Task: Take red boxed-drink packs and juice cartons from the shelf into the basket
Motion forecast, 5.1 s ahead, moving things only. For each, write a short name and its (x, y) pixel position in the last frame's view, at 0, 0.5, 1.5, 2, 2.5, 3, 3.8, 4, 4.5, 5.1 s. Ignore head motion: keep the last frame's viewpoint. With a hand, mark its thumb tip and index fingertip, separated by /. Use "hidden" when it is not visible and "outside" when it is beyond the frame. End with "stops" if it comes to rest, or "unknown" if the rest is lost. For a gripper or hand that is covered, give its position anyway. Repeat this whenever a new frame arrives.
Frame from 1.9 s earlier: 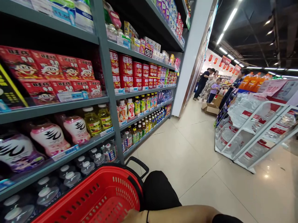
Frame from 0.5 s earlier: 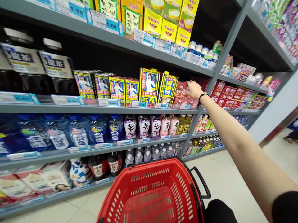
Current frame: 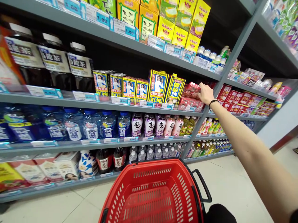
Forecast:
red shrink-wrapped four-pack of boxed milk drinks: (194, 90) (200, 109) (158, 182) (160, 180) (159, 181) (159, 181) (159, 181) (159, 181) (157, 180) (156, 193)
right hand: (196, 94)/(199, 87) (200, 119)/(207, 108) (172, 185)/(167, 173) (172, 180)/(166, 170) (172, 182)/(167, 172) (172, 183)/(166, 175) (173, 183)/(166, 175) (172, 183)/(166, 175) (173, 181)/(164, 176) (158, 206)/(157, 203)

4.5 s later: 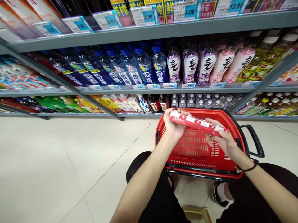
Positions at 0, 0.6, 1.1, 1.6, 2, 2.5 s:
red shrink-wrapped four-pack of boxed milk drinks: (198, 124) (196, 133) (201, 133) (214, 138) (216, 133) (222, 131)
left hand: (172, 107)/(176, 112) (183, 105)/(193, 112) (194, 108)/(203, 110) (204, 118)/(202, 110) (206, 115)/(201, 110) (197, 108)/(197, 111)
right hand: (219, 129)/(206, 122) (199, 144)/(197, 141) (207, 135)/(202, 133) (216, 129)/(204, 142) (217, 127)/(200, 136) (230, 124)/(207, 134)

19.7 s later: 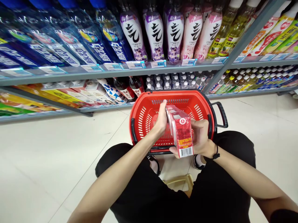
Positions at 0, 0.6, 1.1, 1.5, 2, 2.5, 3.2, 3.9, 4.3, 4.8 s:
red shrink-wrapped four-pack of boxed milk drinks: (179, 129) (160, 108) (159, 125) (154, 141) (160, 154) (160, 154) (160, 154) (160, 152) (160, 150) (173, 131)
left hand: (162, 95)/(168, 109) (108, 93)/(135, 93) (137, 84)/(150, 103) (171, 98)/(166, 122) (196, 130)/(179, 136) (194, 131)/(182, 134) (194, 127)/(181, 137) (185, 124)/(182, 137) (184, 124)/(182, 137) (155, 117)/(156, 122)
right hand: (168, 155)/(183, 121) (179, 122)/(178, 108) (164, 152)/(164, 117) (162, 143)/(154, 139) (157, 162)/(150, 150) (158, 159)/(153, 145) (157, 159)/(152, 146) (157, 157)/(155, 150) (157, 156)/(155, 149) (180, 123)/(169, 129)

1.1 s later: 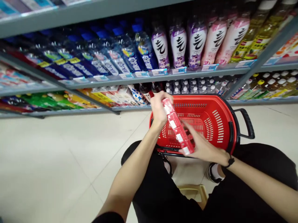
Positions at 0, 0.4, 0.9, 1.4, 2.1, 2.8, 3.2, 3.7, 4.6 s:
red shrink-wrapped four-pack of boxed milk drinks: (178, 126) (173, 140) (177, 154) (177, 154) (177, 154) (178, 153) (178, 151) (190, 134) (216, 129)
left hand: (163, 89)/(172, 105) (192, 102)/(186, 124) (216, 135)/(197, 139) (213, 136)/(200, 138) (214, 132)/(199, 140) (204, 128)/(200, 141) (202, 128)/(200, 141) (173, 119)/(173, 124) (192, 166)/(192, 162)
right hand: (181, 153)/(182, 119) (180, 144)/(172, 140) (175, 161)/(168, 149) (176, 159)/(171, 145) (175, 158)/(169, 146) (175, 156)/(172, 150) (175, 155)/(173, 149) (199, 127)/(186, 132) (208, 134)/(208, 119)

